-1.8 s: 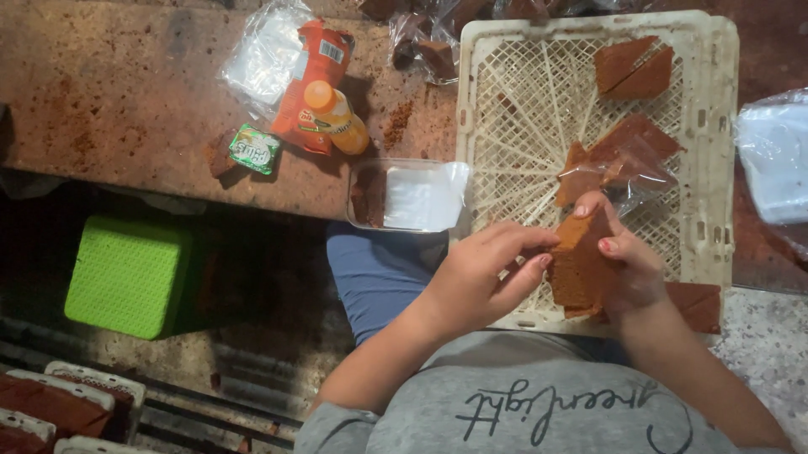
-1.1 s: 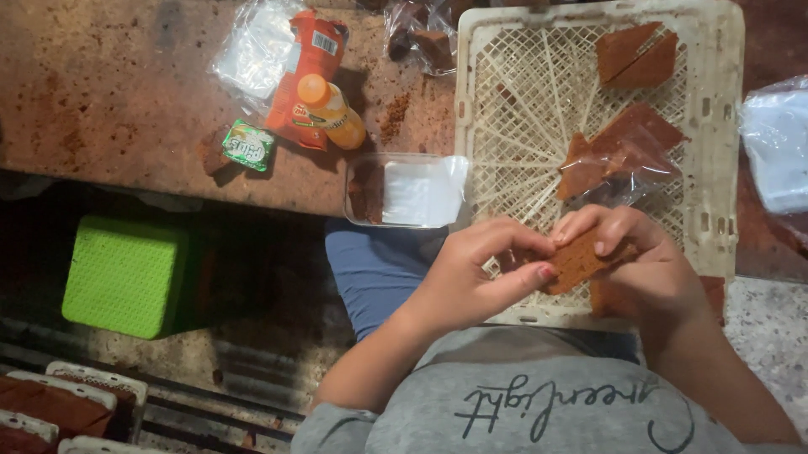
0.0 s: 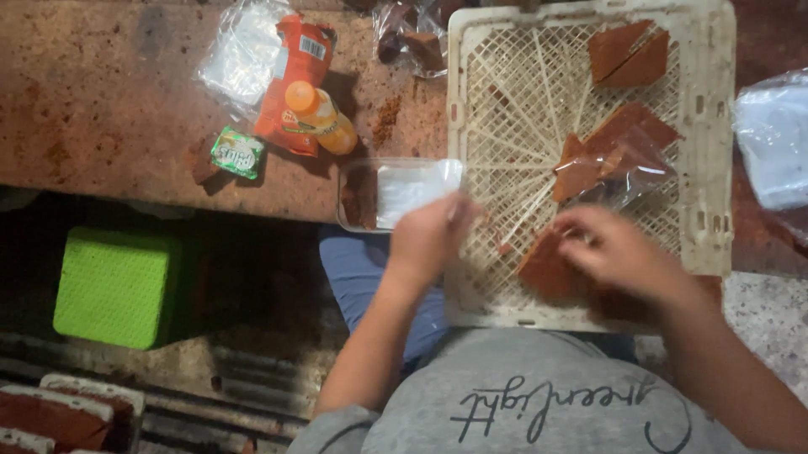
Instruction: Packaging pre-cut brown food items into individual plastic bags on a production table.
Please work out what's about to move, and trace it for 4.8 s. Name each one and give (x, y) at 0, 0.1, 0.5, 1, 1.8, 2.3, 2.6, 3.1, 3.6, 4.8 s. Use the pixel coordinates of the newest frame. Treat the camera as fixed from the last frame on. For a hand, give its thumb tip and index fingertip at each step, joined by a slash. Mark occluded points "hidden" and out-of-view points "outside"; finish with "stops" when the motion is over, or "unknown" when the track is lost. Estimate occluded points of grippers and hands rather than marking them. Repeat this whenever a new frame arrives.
brown cake wedge: (555, 259) (560, 240) (560, 240) (567, 228) (517, 216) hidden hidden hidden hidden hidden
brown cake wedge: (543, 275) (548, 254) (548, 254) (548, 254) (548, 254) (548, 254) (548, 254) (548, 254) (511, 229) hidden
brown cake wedge in clear bag: (626, 166) (613, 175) (642, 267) hidden hidden hidden hidden hidden hidden hidden
left hand: (474, 212)/(463, 216) (453, 209)/(439, 196) (425, 208)/(430, 200) (442, 212)/(440, 205) (498, 227)/(517, 183) (435, 233)/(440, 217) (417, 220)/(425, 215) (429, 224)/(449, 192) (423, 237)/(440, 208) (496, 266)/(514, 245)
right hand: (570, 239)/(558, 223) (593, 215)/(608, 172) (664, 206)/(644, 214) (564, 256)/(583, 223) (543, 253)/(513, 207) (641, 188)/(622, 136) (536, 284)/(560, 221) (552, 208)/(547, 182) (515, 235)/(496, 185) (798, 281)/(773, 271)

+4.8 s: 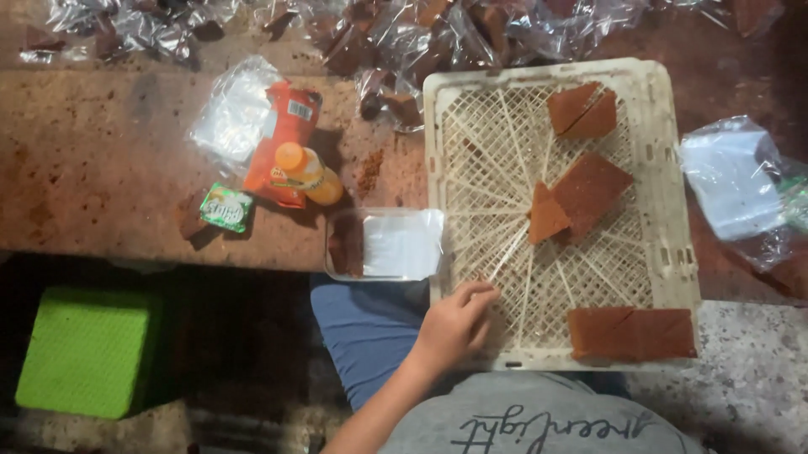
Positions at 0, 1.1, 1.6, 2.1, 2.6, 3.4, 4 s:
brown cake wedge: (648, 333) (480, 264) (532, 251) (532, 251) (525, 257) (513, 266) (535, 250)
brown cake wedge: (675, 333) (504, 256) (562, 238) (555, 238) (535, 245) hidden hidden
small clear plastic bag: hidden (417, 244) (414, 246) (415, 247) (540, 261) hidden hidden
left hand: (484, 316)/(499, 294) (411, 255)/(391, 243) (404, 258)/(390, 248) (413, 252)/(425, 235) (524, 313)/(557, 285) (431, 269)/(437, 255) (473, 295)/(491, 251)
right hand: (767, 316)/(744, 307) (496, 269)/(507, 247) (569, 247)/(579, 233) (569, 255)/(568, 235) (535, 281)/(526, 245) (519, 291)/(522, 262) (544, 274)/(561, 237)

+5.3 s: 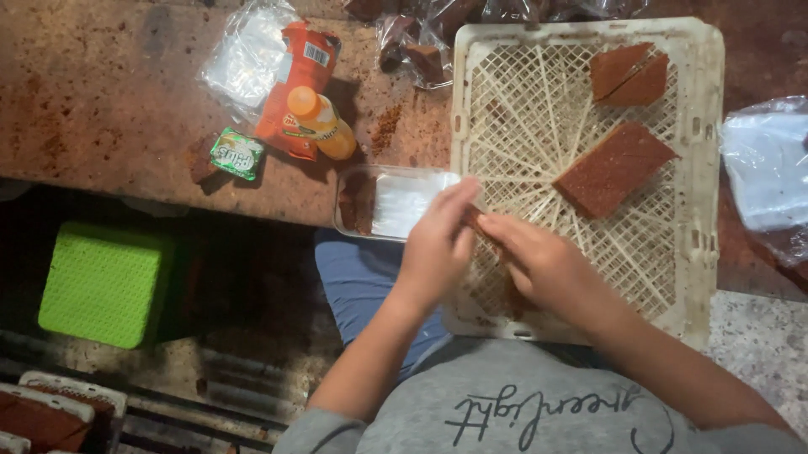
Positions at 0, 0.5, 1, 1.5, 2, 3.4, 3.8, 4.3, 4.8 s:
brown cake wedge: (518, 298) (518, 298) (518, 298) (518, 298) (518, 298) (509, 202) hidden hidden hidden
brown cake wedge: (571, 266) (571, 266) (535, 224) (537, 227) hidden hidden hidden hidden hidden
brown cake wedge: (644, 144) (644, 144) (644, 144) (644, 144) (644, 144) (644, 144) (633, 140) (526, 191) (537, 226)
left hand: (470, 228)/(485, 195) (436, 227)/(441, 226) (463, 219)/(463, 201) (445, 218)/(457, 206) (517, 268)/(540, 243) (507, 273)/(543, 228) (442, 236)/(433, 237) (451, 232)/(471, 193) (472, 238)/(480, 224)
right hand: (503, 250)/(485, 230) (574, 255)/(554, 233) (550, 244)/(546, 222) (557, 251)/(547, 230) (556, 257)/(541, 254) (533, 241)/(527, 201) (649, 139)/(653, 104) (574, 227)/(550, 199) (566, 226)/(529, 207)

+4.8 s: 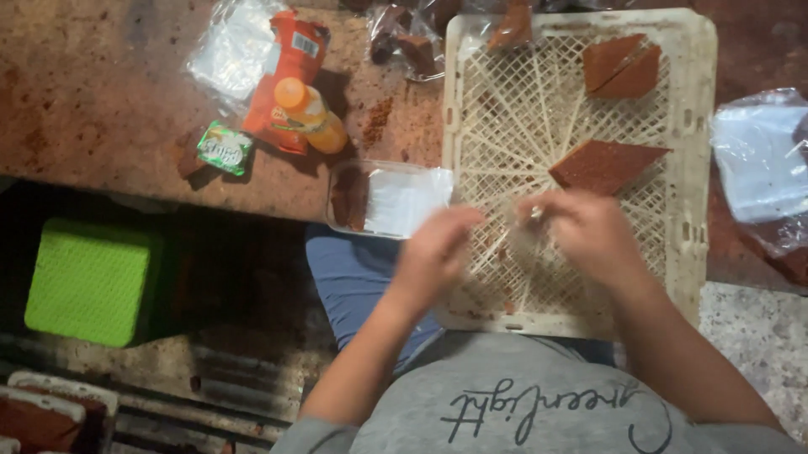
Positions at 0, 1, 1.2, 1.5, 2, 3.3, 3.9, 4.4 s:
brown cake wedge: (629, 159) (484, 189) (548, 226) hidden hidden hidden hidden hidden
brown cake wedge: (595, 159) (595, 159) (595, 159) (600, 138) (477, 202) hidden hidden hidden
brown cake wedge: (582, 182) (582, 182) (582, 182) (582, 182) (582, 182) (488, 192) hidden hidden
brown cake wedge: (607, 59) (607, 59) (607, 59) (607, 59) (607, 59) (607, 59) (629, 46) (561, 120)
brown cake wedge: (634, 78) (634, 78) (634, 78) (634, 78) (634, 78) (634, 78) (635, 62) (565, 186)
small clear plastic bag: hidden (489, 181) (542, 225) hidden hidden hidden hidden hidden
left hand: (467, 232)/(475, 218) (509, 232)/(538, 210) (474, 214)/(480, 216) (432, 219)/(424, 224) (465, 216)/(468, 180) (505, 250)/(538, 223) (422, 230)/(432, 215) (440, 228)/(466, 212)
right hand: (562, 220)/(525, 201) (511, 224)/(504, 179) (566, 213)/(533, 204) (609, 154)/(625, 132) (506, 235)/(474, 203) (529, 207)/(509, 191) (621, 70)/(620, 46) (564, 148)/(578, 135)

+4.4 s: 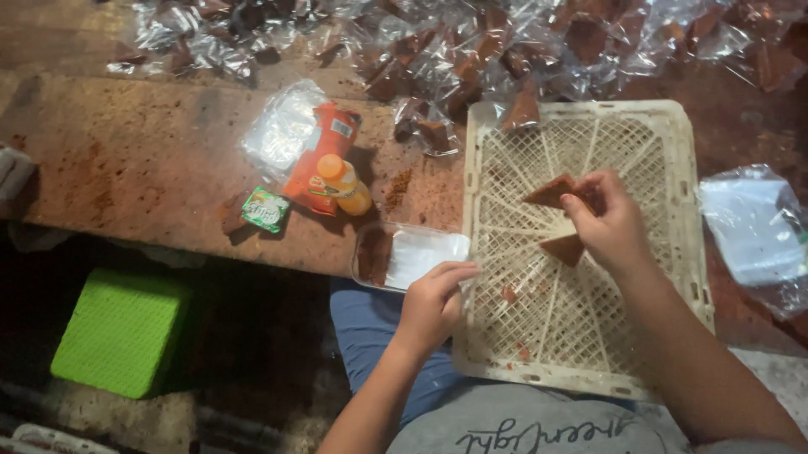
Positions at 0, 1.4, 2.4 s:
cream plastic lattice tray: (581, 242) (581, 242) (596, 257)
left hand: (454, 286)/(477, 271) (494, 304)/(514, 268) (469, 328)/(465, 312)
right hand: (560, 216)/(571, 205) (516, 307)/(502, 280) (768, 401)/(747, 361)

